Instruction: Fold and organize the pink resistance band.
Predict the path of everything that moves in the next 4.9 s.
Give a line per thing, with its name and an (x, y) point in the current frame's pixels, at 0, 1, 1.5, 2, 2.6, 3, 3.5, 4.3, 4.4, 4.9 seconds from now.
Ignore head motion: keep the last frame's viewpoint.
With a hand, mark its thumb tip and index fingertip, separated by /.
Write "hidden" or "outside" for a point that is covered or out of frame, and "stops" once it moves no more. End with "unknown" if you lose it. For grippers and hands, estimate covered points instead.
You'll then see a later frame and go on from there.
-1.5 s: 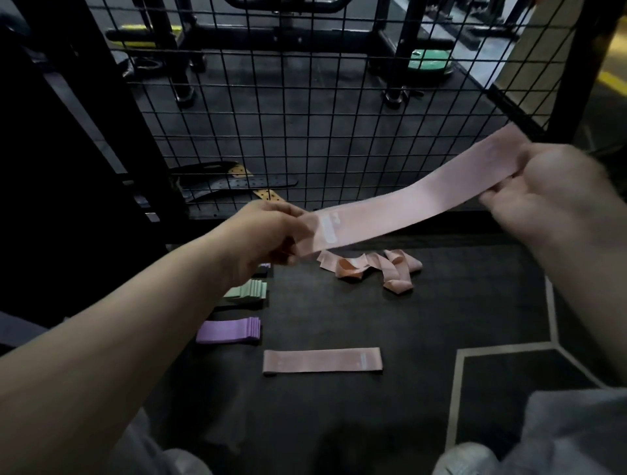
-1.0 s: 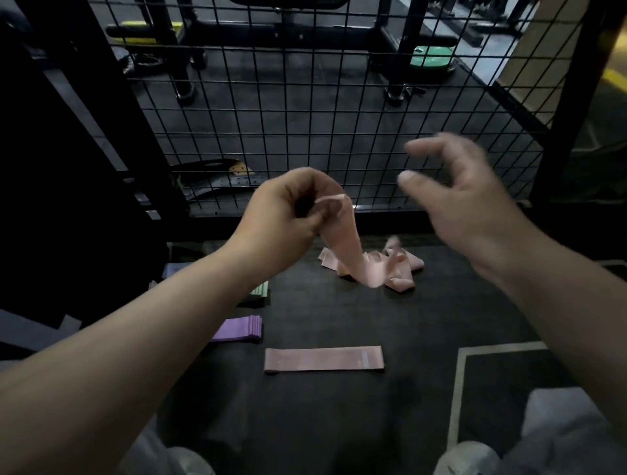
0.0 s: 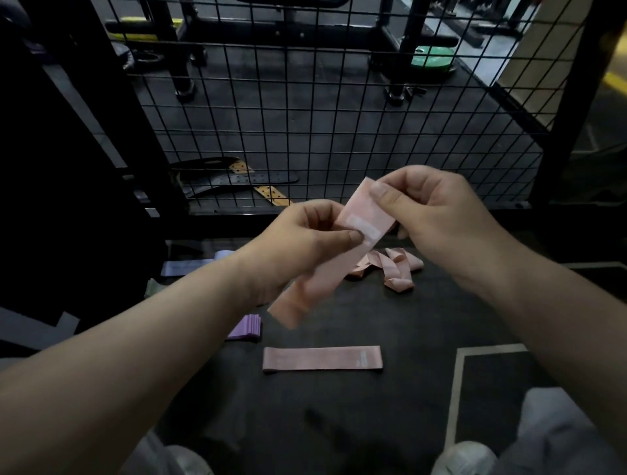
pink resistance band: (328, 266) (387, 217) (392, 222) (391, 237) (322, 336) (323, 356) (324, 356) (330, 356) (326, 355) (322, 359)
left hand: (362, 239)/(359, 233) (360, 277)/(366, 266) (339, 280)/(341, 281) (290, 256)/(286, 254) (255, 327)/(258, 323) (266, 350)/(265, 346) (272, 345)/(269, 345) (289, 365)/(288, 341) (282, 356)/(274, 338) (268, 353)/(263, 353)
right hand: (372, 184)/(367, 195) (439, 125)/(439, 139) (484, 110)/(480, 127) (494, 177)/(485, 188) (386, 331)/(389, 332) (377, 352)/(381, 358) (373, 350)/(379, 355) (364, 368)/(370, 338) (371, 352)/(385, 345) (376, 356)/(379, 357)

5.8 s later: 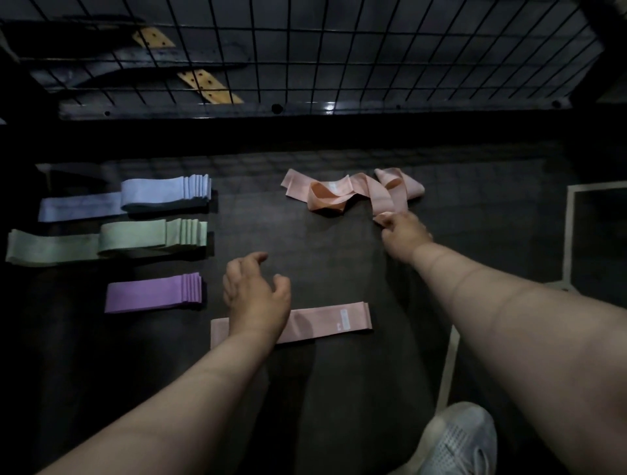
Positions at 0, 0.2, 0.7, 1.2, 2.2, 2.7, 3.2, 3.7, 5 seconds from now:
pink resistance band: (389, 198) (391, 198) (405, 145) (303, 183) (146, 387) (585, 44) outside (305, 249) (311, 220)
left hand: (276, 273)/(261, 252) (290, 283)/(278, 260) (346, 198)/(349, 184) unknown
right hand: (385, 229)/(379, 218) (380, 235)/(381, 218) (468, 89)/(494, 62) unknown

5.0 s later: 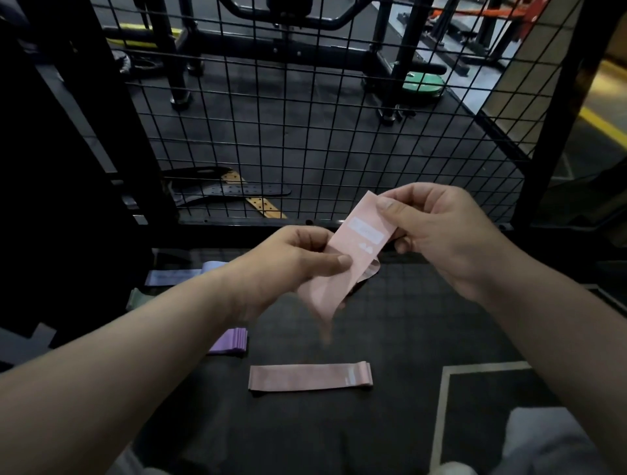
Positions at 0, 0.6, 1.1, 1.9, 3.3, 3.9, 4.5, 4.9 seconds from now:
pink resistance band: (338, 269) (331, 264) (328, 304) (315, 371) (314, 374) stops
left hand: (349, 266)/(353, 264) (345, 278)/(342, 276) (299, 333)/(292, 333) (259, 366)/(261, 362) (268, 372)/(256, 356) (271, 387)/(268, 350) (260, 371)/(242, 363) (262, 374)/(255, 376)
right hand: (380, 203)/(373, 210) (392, 195)/(390, 203) (415, 238)/(411, 245) (370, 360)/(370, 362) (365, 373)/(374, 367) (358, 388)/(352, 352) (361, 372)/(377, 366) (362, 378)/(370, 377)

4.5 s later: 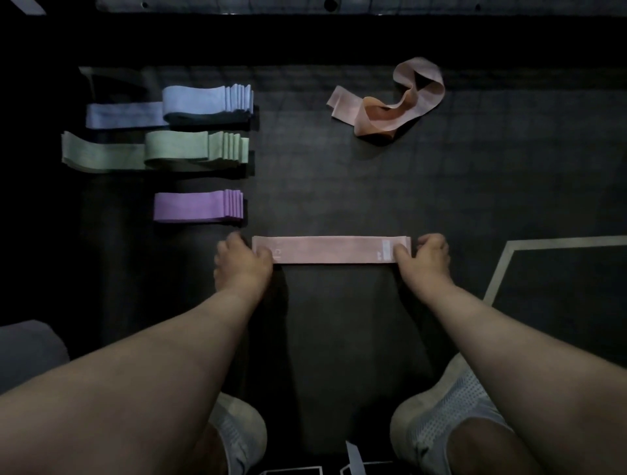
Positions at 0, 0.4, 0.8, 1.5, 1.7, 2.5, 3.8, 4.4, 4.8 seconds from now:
pink resistance band: (400, 110) (400, 110) (400, 110) (406, 104) (402, 87) outside (506, 112) (494, 10) outside
left hand: (263, 246)/(240, 234) (266, 247)/(259, 249) (262, 246)/(256, 252) (302, 197)/(286, 181) (316, 180)/(305, 163) unknown
right hand: (397, 247)/(420, 240) (397, 254)/(407, 252) (395, 249)/(406, 246) (351, 127)/(354, 128) (390, 83)/(397, 82) unknown

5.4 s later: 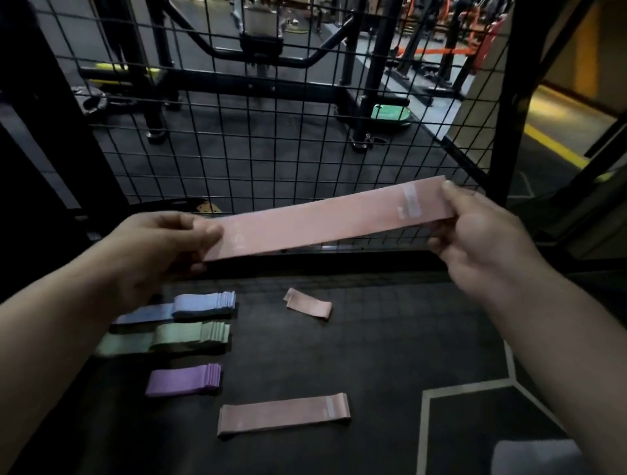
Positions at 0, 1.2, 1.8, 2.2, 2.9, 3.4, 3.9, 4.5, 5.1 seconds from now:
pink resistance band: (328, 219) (310, 266) (277, 333) (296, 327) (281, 383) (281, 414) stops
left hand: (223, 237)/(218, 236) (243, 264)/(229, 242) (316, 301)/(328, 286) (318, 313)/(330, 310) (226, 428)/(218, 426) (219, 413)/(223, 412) (228, 411)/(228, 408) (242, 434)/(243, 395) (222, 409)/(215, 408)
right hand: (442, 184)/(435, 186) (381, 207)/(376, 203) (326, 271)/(313, 261) (331, 246)/(328, 256) (346, 329)/(346, 342) (340, 396)/(339, 404) (340, 395)/(340, 402) (323, 429)/(318, 388) (338, 400)/(349, 401)

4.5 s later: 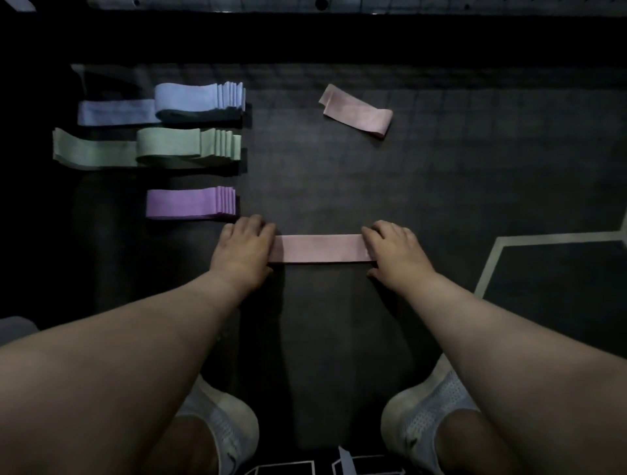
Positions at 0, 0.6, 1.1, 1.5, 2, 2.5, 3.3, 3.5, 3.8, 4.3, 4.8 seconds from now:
pink resistance band: (356, 112) (356, 112) (356, 112) (356, 112) (356, 112) (356, 112) (384, 65) outside hidden hidden hidden
left hand: (271, 265)/(270, 225) (245, 238)/(237, 235) (245, 240)/(240, 241) (276, 260)/(273, 220) (280, 266)/(278, 251) (309, 230)/(307, 221) (370, 78)/(333, 49) (407, 17)/outside unknown
right hand: (368, 268)/(366, 224) (391, 240)/(404, 242) (390, 244)/(401, 241) (368, 259)/(371, 218) (358, 266)/(357, 249) (361, 187)/(363, 168) (389, 35)/(391, 10) outside unknown

